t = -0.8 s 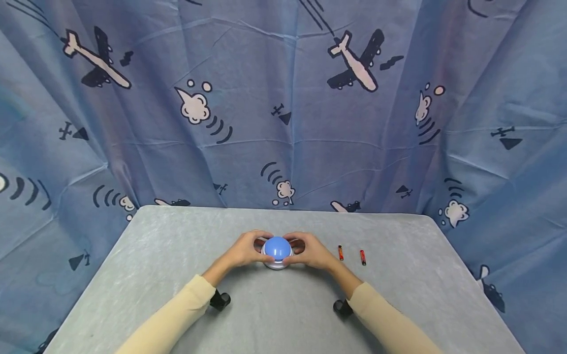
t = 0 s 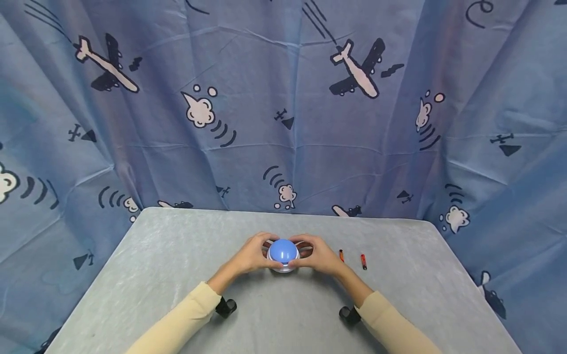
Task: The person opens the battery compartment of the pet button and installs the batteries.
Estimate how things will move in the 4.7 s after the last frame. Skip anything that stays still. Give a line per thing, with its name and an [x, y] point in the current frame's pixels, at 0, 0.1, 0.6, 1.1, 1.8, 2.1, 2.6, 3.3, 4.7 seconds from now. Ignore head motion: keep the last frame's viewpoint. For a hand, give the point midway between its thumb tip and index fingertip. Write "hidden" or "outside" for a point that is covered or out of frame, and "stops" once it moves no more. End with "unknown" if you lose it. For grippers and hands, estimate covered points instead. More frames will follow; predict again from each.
white battery cover: hidden hidden hidden hidden hidden hidden hidden [293, 258] [287, 270]
left hand: [291, 252] [292, 251] [292, 249] [292, 246] [298, 243] [299, 241] [299, 240] [297, 248] [295, 264]
right hand: [298, 251] [298, 251] [299, 249] [295, 247] [298, 246] [299, 246] [298, 246] [298, 250] [299, 268]

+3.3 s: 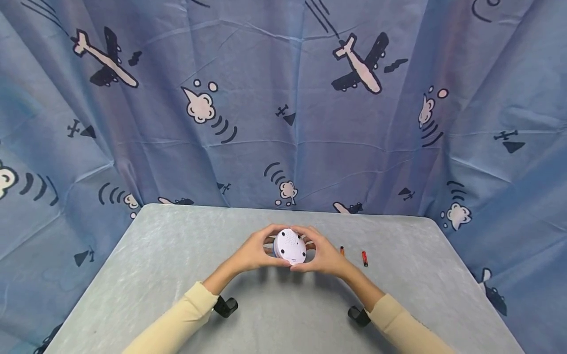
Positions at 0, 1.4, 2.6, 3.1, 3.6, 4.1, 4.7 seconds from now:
round blue and white pet button: [289, 247] [287, 262] stops
white battery cover: [294, 256] [288, 267] [290, 267] stops
left hand: [299, 245] [296, 261] stops
right hand: [299, 247] [301, 265] [300, 265] [301, 264] [301, 264] [303, 264] [306, 263]

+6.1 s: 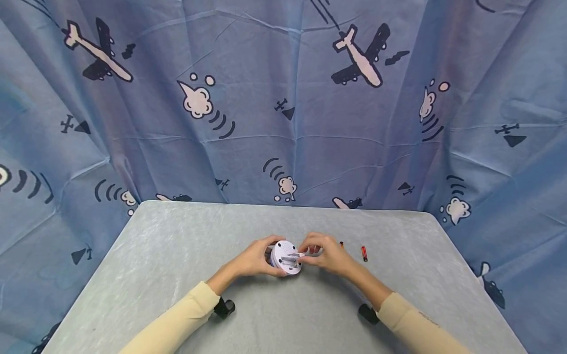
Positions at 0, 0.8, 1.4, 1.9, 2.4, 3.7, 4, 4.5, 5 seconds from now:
white battery cover: [296, 255] [324, 259] [341, 275] [347, 281] [350, 289] stops
right hand: [307, 257] [335, 263] [352, 277] [360, 283] [363, 289] [359, 250] [352, 247] stops

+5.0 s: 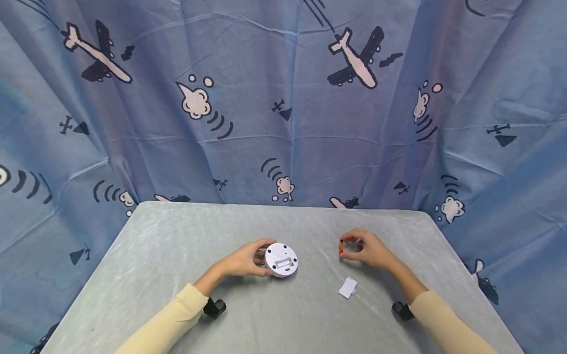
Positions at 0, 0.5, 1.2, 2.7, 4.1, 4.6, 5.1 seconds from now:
red and black battery: [341, 248] [319, 250] [307, 252] [289, 247] [287, 252] stops
right hand: [348, 247] [328, 250] [315, 253] [297, 249] stops

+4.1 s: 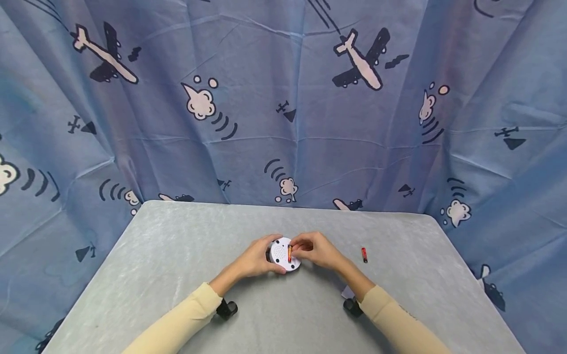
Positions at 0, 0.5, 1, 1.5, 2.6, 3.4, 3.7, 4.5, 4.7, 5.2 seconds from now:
right hand: [301, 250] [300, 253] [302, 252] [302, 252] [302, 251] [322, 245] [338, 246] [379, 254] [382, 255] [373, 255]

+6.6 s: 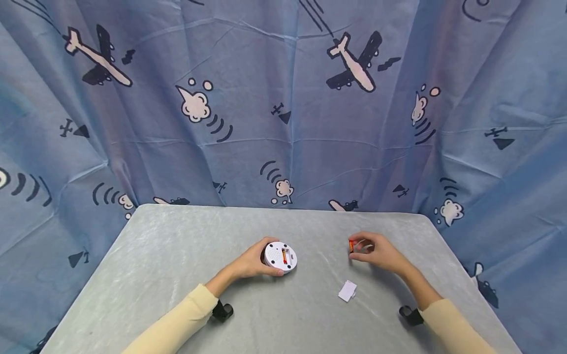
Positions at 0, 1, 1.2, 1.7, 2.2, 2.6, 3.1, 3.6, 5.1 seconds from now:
red and black battery: [352, 247] [312, 242] [305, 244] [295, 247] [290, 254] [289, 257] stops
right hand: [359, 247] [320, 242] [313, 245] [304, 249] [298, 255] stops

